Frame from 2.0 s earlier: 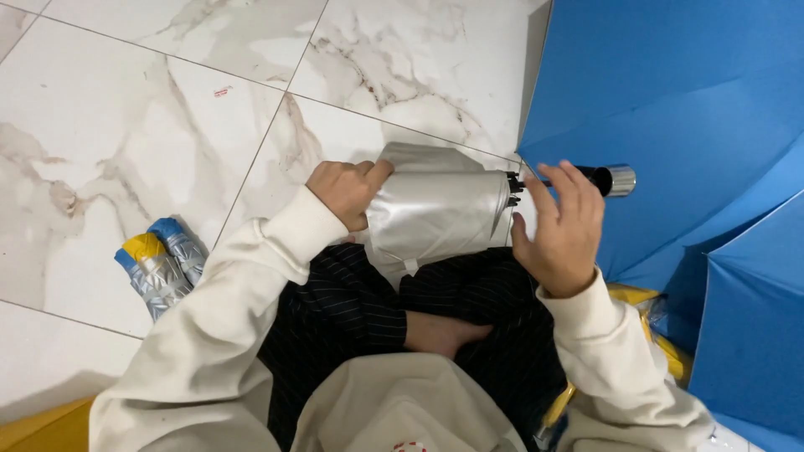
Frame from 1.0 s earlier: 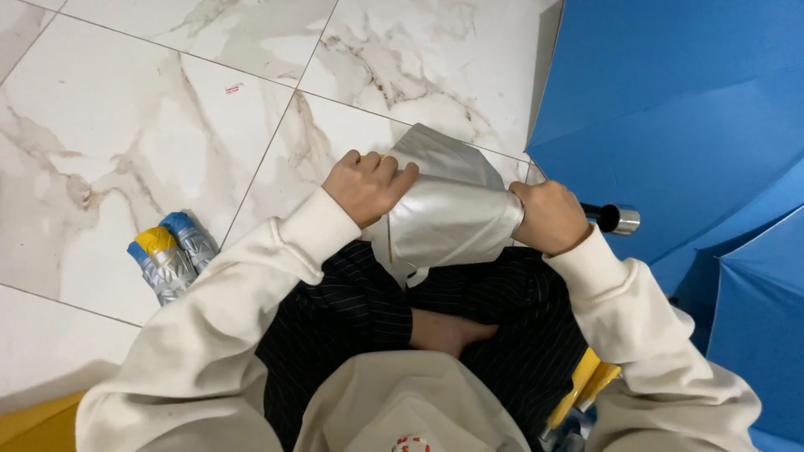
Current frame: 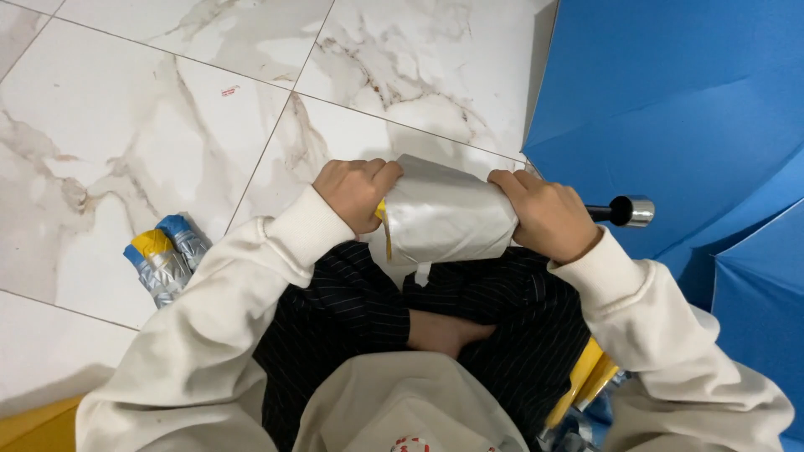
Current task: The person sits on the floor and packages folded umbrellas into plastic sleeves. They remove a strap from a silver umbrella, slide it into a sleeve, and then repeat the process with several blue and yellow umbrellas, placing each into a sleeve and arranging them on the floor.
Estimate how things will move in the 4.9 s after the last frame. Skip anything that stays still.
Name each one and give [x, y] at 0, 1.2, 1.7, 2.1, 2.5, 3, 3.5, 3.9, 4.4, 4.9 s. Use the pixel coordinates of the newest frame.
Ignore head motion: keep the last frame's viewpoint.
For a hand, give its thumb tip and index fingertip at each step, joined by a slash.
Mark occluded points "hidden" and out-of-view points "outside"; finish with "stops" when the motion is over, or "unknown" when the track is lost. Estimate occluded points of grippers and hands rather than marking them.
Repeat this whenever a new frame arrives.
silver and yellow folding umbrella: [452, 216] [456, 249] [450, 216] [464, 193] [462, 199] [457, 201] [453, 216] [455, 221] [462, 223] [468, 217]
left hand: [371, 207]/[392, 174] [373, 234]/[419, 190] [423, 224]/[400, 222] [426, 237]/[414, 244] [416, 241]/[415, 249] [415, 242]/[412, 234] [374, 204]/[432, 139] [406, 156]/[422, 128] [408, 175]/[416, 157] [407, 172]/[421, 164]
right hand: [519, 216]/[488, 178] [506, 243]/[496, 220] [516, 224]/[504, 196] [516, 209]/[515, 192] [509, 230]/[502, 217] [499, 239]/[495, 215] [503, 227]/[494, 211] [515, 241]/[501, 217] [520, 209]/[509, 180] [491, 211]/[476, 196]

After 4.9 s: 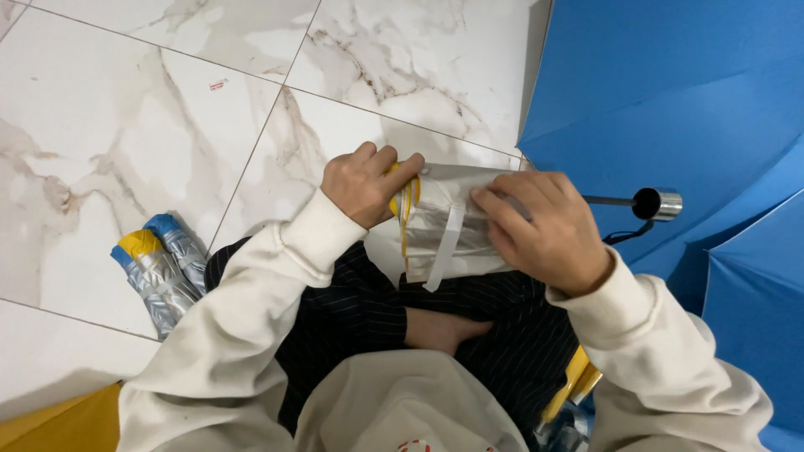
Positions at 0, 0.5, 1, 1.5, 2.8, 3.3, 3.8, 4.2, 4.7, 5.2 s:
silver and yellow folding umbrella: [467, 216] [480, 220] [486, 190] [507, 198] [517, 252] [519, 283] [536, 293] [531, 280] [487, 237] [463, 247]
left hand: [404, 171]/[419, 163] [401, 209]/[434, 169] [398, 185]/[424, 153] [410, 217]/[433, 167] [420, 283]/[448, 239] [405, 304]/[431, 216] [424, 316]/[475, 251] [435, 305]/[465, 252] [409, 255]/[445, 211] [400, 260]/[437, 213]
right hand: [491, 210]/[476, 195] [497, 215]/[472, 214] [447, 250]/[451, 253] [443, 264]/[439, 267] [479, 206]/[471, 208] [500, 278]/[475, 237] [501, 244]/[463, 237] [484, 201]/[504, 160] [487, 242]/[491, 205] [443, 219]/[443, 214]

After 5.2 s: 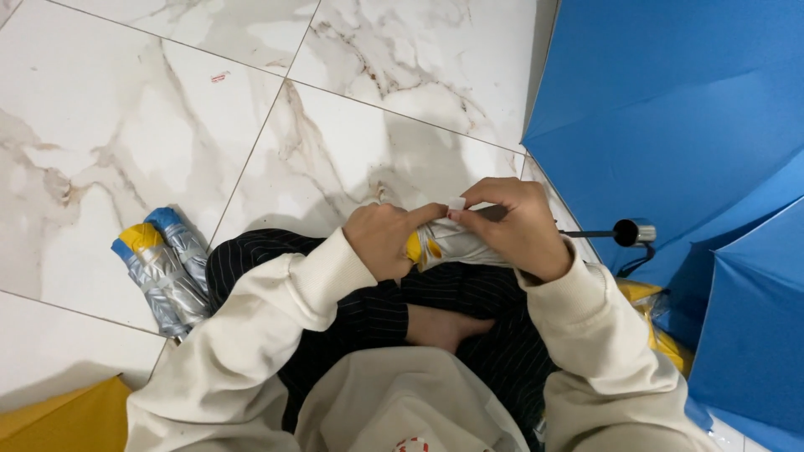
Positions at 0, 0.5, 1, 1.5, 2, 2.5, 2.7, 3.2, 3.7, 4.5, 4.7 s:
silver and yellow folding umbrella: [471, 244] [477, 235] [493, 240] [492, 241] [489, 255] [492, 243] [485, 242] [468, 255] [452, 242] [449, 242] [437, 247]
left hand: [407, 255]/[444, 209] [420, 264]/[423, 247] [428, 275]/[430, 263] [422, 283]/[419, 270] [430, 288]/[427, 276] [425, 283]/[424, 270] [420, 280]/[419, 269] [408, 269]/[420, 239] [406, 252]/[414, 237] [421, 232]/[425, 231] [408, 253]/[414, 228]
right hand: [452, 214]/[452, 209] [465, 193]/[467, 193] [467, 244]/[462, 246] [466, 269]/[453, 269] [477, 265]/[470, 263] [473, 280]/[454, 271] [476, 285]/[450, 271] [459, 289]/[455, 212] [473, 242]/[460, 223] [460, 259]/[441, 236] [452, 261]/[445, 238]

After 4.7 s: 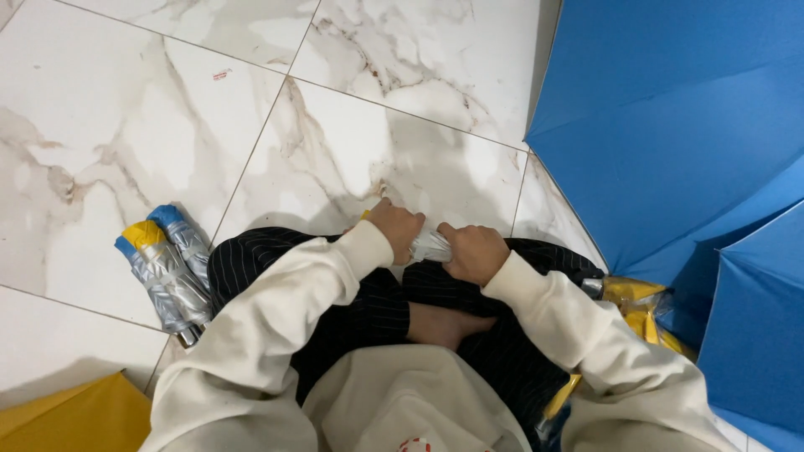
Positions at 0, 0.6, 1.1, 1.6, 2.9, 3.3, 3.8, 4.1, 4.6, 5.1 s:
silver and yellow folding umbrella: [436, 245] [441, 240] [435, 231] [424, 211] [420, 200] [403, 201] [400, 210] stops
left hand: [406, 251]/[413, 226] [410, 245]/[417, 223] [401, 236]/[408, 212] [395, 216]/[400, 192] [364, 191]/[354, 183] [357, 187]/[334, 183] [343, 195]/[334, 197] [337, 197]/[333, 200] [339, 198]/[335, 202] [336, 196]/[332, 196]
right hand: [451, 258]/[444, 236] [455, 258]/[447, 232] [449, 248]/[442, 228] [441, 221]/[440, 207] [520, 220]/[525, 209] [503, 206]/[515, 195] [506, 198]/[504, 195] [505, 203]/[503, 199] [521, 217]/[522, 197] [503, 206]/[504, 195]

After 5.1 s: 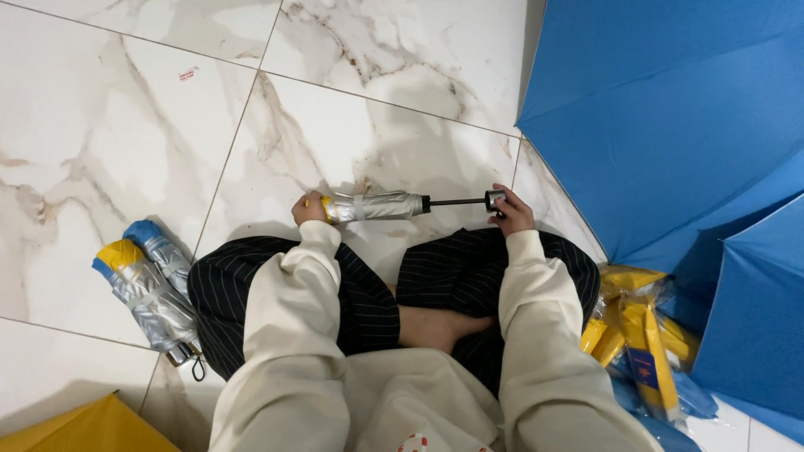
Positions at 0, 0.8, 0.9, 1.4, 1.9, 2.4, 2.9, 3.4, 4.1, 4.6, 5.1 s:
right hand: [496, 199]/[498, 186] [519, 191]/[504, 184] [491, 210]/[498, 190] [488, 204]/[493, 196] [490, 203]/[485, 215] [481, 203]/[482, 223] [481, 201]/[484, 209] [486, 201]/[483, 220] [506, 203]/[496, 212] stops

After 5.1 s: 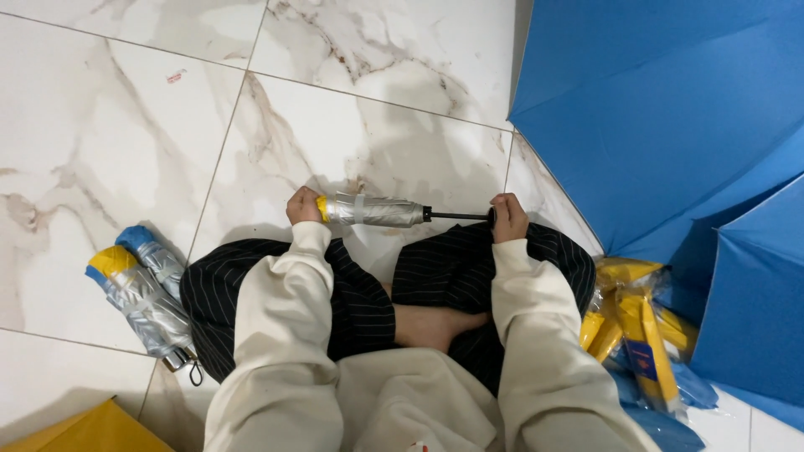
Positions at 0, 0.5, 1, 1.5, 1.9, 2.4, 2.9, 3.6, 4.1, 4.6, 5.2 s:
silver and yellow folding umbrella: [383, 211] [397, 216] [389, 216] [325, 196] [99, 279] [105, 310] stops
bunch of blue and yellow plastic sleeves: [639, 343] [639, 343] [639, 343] [639, 343] [639, 343] [639, 343] [639, 343] [630, 341] [652, 345] [602, 232] [364, 186]
left hand: [314, 196]/[316, 203] [335, 194]/[335, 199] [331, 198]/[333, 205] [259, 158]/[253, 150] [96, 270]/[63, 268] [124, 257]/[67, 241] [523, 297]/[535, 282] [584, 332]/[596, 275] [638, 353]/[617, 311] [572, 262]/[544, 192] [345, 179]/[285, 161]
right hand: [503, 195]/[495, 205] [475, 174]/[446, 175] [449, 203]/[441, 214] [372, 233]/[371, 199] [113, 359]/[100, 315] [155, 324]/[149, 303] [527, 293]/[531, 280] [584, 361]/[656, 368] [631, 345]/[706, 374] [576, 252]/[683, 237] [366, 188]/[410, 142]

